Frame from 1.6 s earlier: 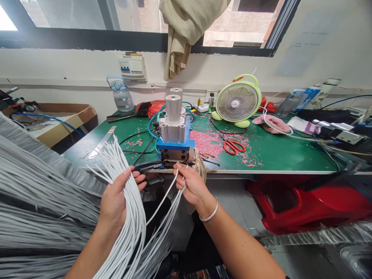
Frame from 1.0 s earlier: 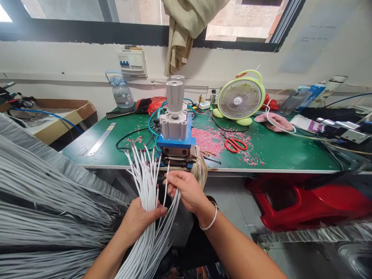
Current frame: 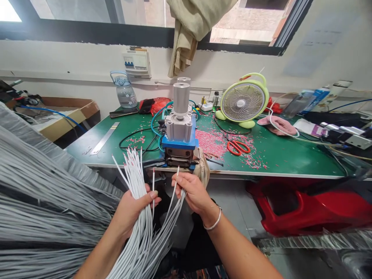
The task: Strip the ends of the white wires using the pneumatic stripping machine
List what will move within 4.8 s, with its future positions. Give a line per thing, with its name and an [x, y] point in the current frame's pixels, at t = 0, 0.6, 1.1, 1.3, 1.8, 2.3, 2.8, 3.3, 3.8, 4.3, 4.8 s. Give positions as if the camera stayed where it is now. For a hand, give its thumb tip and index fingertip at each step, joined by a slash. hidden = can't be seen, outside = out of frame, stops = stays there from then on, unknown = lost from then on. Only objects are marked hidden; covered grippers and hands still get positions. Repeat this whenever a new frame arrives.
bundle of white wires: [144, 217] [138, 211] [140, 208] [144, 213] [148, 216] [139, 207] [148, 217] [141, 215] [147, 218] [145, 219] [135, 211]
bundle of white wires: [170, 221] [170, 222] [172, 220] [172, 223] [169, 226] [170, 218] [172, 222] [170, 219] [173, 222] [164, 235] [171, 220]
left hand: [157, 192]/[149, 189] [145, 173]/[141, 171] [144, 175]/[144, 169] [155, 186]/[151, 182] [157, 188]/[154, 185] [137, 170]/[138, 163] [163, 198]/[152, 196] [145, 185]/[141, 184] [156, 193]/[150, 191] [155, 188]/[152, 188] [138, 171]/[136, 172]
right hand: [177, 178]/[173, 181] [179, 165]/[175, 171] [180, 173]/[177, 182] [178, 179]/[175, 186] [171, 178]/[167, 183] [183, 165]/[180, 168] [176, 180]/[171, 181] [181, 163]/[176, 170] [177, 180]/[173, 188] [158, 196]/[157, 199] [182, 166]/[178, 168]

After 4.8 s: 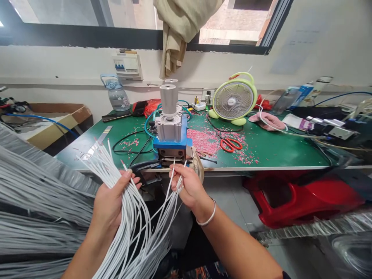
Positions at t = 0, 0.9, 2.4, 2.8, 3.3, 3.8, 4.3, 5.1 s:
bundle of white wires: [129, 213] [138, 209] [133, 219] [134, 216] [140, 215] [132, 210] [142, 216] [139, 212]
bundle of white wires: [166, 219] [168, 216] [166, 222] [167, 220] [165, 229] [166, 221] [165, 229] [164, 227]
left hand: [131, 173]/[129, 174] [141, 175]/[141, 177] [145, 196]/[136, 195] [147, 195]/[138, 192] [158, 196]/[150, 192] [140, 180]/[135, 179] [159, 202]/[150, 197] [148, 191]/[146, 189]
right hand: [175, 165]/[171, 167] [171, 171]/[169, 175] [173, 166]/[169, 169] [172, 172]/[168, 178] [161, 182]/[159, 189] [174, 163]/[173, 171] [168, 178]/[166, 182] [172, 178]/[170, 187]

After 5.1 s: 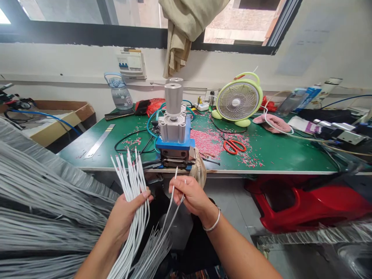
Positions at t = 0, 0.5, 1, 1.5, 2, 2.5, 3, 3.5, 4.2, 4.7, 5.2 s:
bundle of white wires: [139, 213] [144, 218] [137, 213] [139, 219] [132, 213] [140, 217] [133, 213] [131, 213] [127, 213] [141, 218] [130, 212]
bundle of white wires: [164, 231] [167, 229] [168, 225] [167, 226] [169, 221] [169, 224] [170, 221] [168, 221] [168, 223] [169, 224] [165, 223]
left hand: [150, 192]/[147, 190] [155, 198]/[152, 195] [146, 189]/[143, 188] [155, 197]/[149, 195] [141, 185]/[135, 182] [154, 193]/[147, 190] [145, 183]/[140, 180] [140, 182]/[138, 180] [124, 175]/[127, 167] [156, 196]/[146, 192] [133, 173]/[132, 169]
right hand: [174, 180]/[171, 189] [172, 172]/[166, 177] [173, 174]/[173, 181] [168, 177]/[165, 185] [179, 165]/[175, 171] [172, 186]/[168, 188] [175, 168]/[171, 170] [176, 172]/[173, 175] [177, 165]/[174, 170] [170, 183]/[167, 185] [175, 165]/[170, 169]

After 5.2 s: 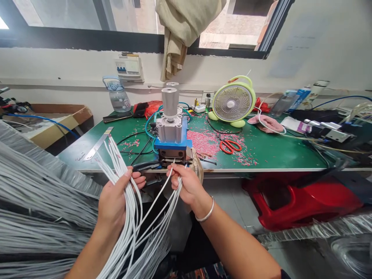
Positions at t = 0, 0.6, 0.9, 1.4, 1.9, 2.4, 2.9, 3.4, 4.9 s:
bundle of white wires: [130, 209] [139, 211] [139, 216] [136, 214] [129, 206] [134, 213] [130, 207] [138, 214] [143, 216]
bundle of white wires: [164, 219] [167, 228] [166, 229] [164, 221] [163, 213] [165, 221] [163, 214] [165, 219] [167, 229]
left hand: [133, 172]/[132, 168] [147, 184]/[144, 179] [151, 191]/[145, 186] [145, 186]/[137, 183] [134, 175]/[127, 174] [145, 187]/[137, 185] [138, 176]/[130, 175] [151, 195]/[145, 192] [158, 196]/[150, 188]
right hand: [173, 164]/[169, 168] [175, 184]/[170, 192] [175, 187]/[170, 194] [175, 173]/[170, 178] [175, 168]/[173, 174] [175, 177]/[171, 185] [175, 166]/[172, 171] [174, 181]/[169, 188] [161, 185]/[159, 189]

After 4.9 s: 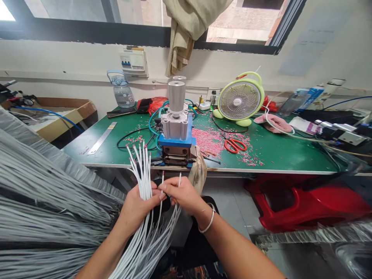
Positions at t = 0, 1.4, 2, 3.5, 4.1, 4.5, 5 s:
bundle of white wires: [145, 213] [137, 210] [144, 210] [135, 209] [147, 209] [130, 207] [140, 209]
bundle of white wires: [169, 227] [170, 220] [170, 218] [168, 214] [172, 219] [170, 214] [172, 220]
left hand: [161, 193]/[153, 185] [150, 183]/[147, 178] [156, 190]/[153, 186] [148, 185]/[142, 177] [162, 199]/[157, 192] [130, 174]/[133, 167] [152, 190]/[147, 185]
right hand: [164, 183]/[162, 187] [176, 164]/[172, 171] [173, 177]/[172, 180] [179, 162]/[175, 166] [171, 179]/[166, 180] [179, 162]/[177, 168] [174, 178]/[173, 183]

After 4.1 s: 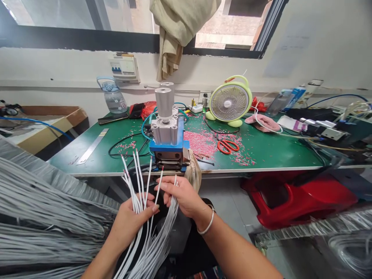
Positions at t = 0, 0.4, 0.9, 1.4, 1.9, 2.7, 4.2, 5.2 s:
bundle of white wires: [140, 217] [122, 217] [133, 219] [128, 216] [132, 216] [124, 218] [138, 219] [130, 218]
bundle of white wires: [166, 226] [164, 221] [165, 227] [164, 224] [165, 224] [162, 224] [163, 220] [163, 220]
left hand: [156, 206]/[151, 199] [122, 182]/[124, 174] [145, 197]/[140, 193] [126, 186]/[130, 178] [137, 192]/[137, 186] [123, 188]/[125, 182] [149, 203]/[147, 199] [138, 188]/[134, 187]
right hand: [163, 184]/[159, 186] [172, 167]/[171, 173] [167, 183]/[167, 189] [169, 168]/[166, 173] [169, 175]/[169, 181] [171, 166]/[170, 174] [165, 182]/[165, 185] [170, 166]/[167, 167]

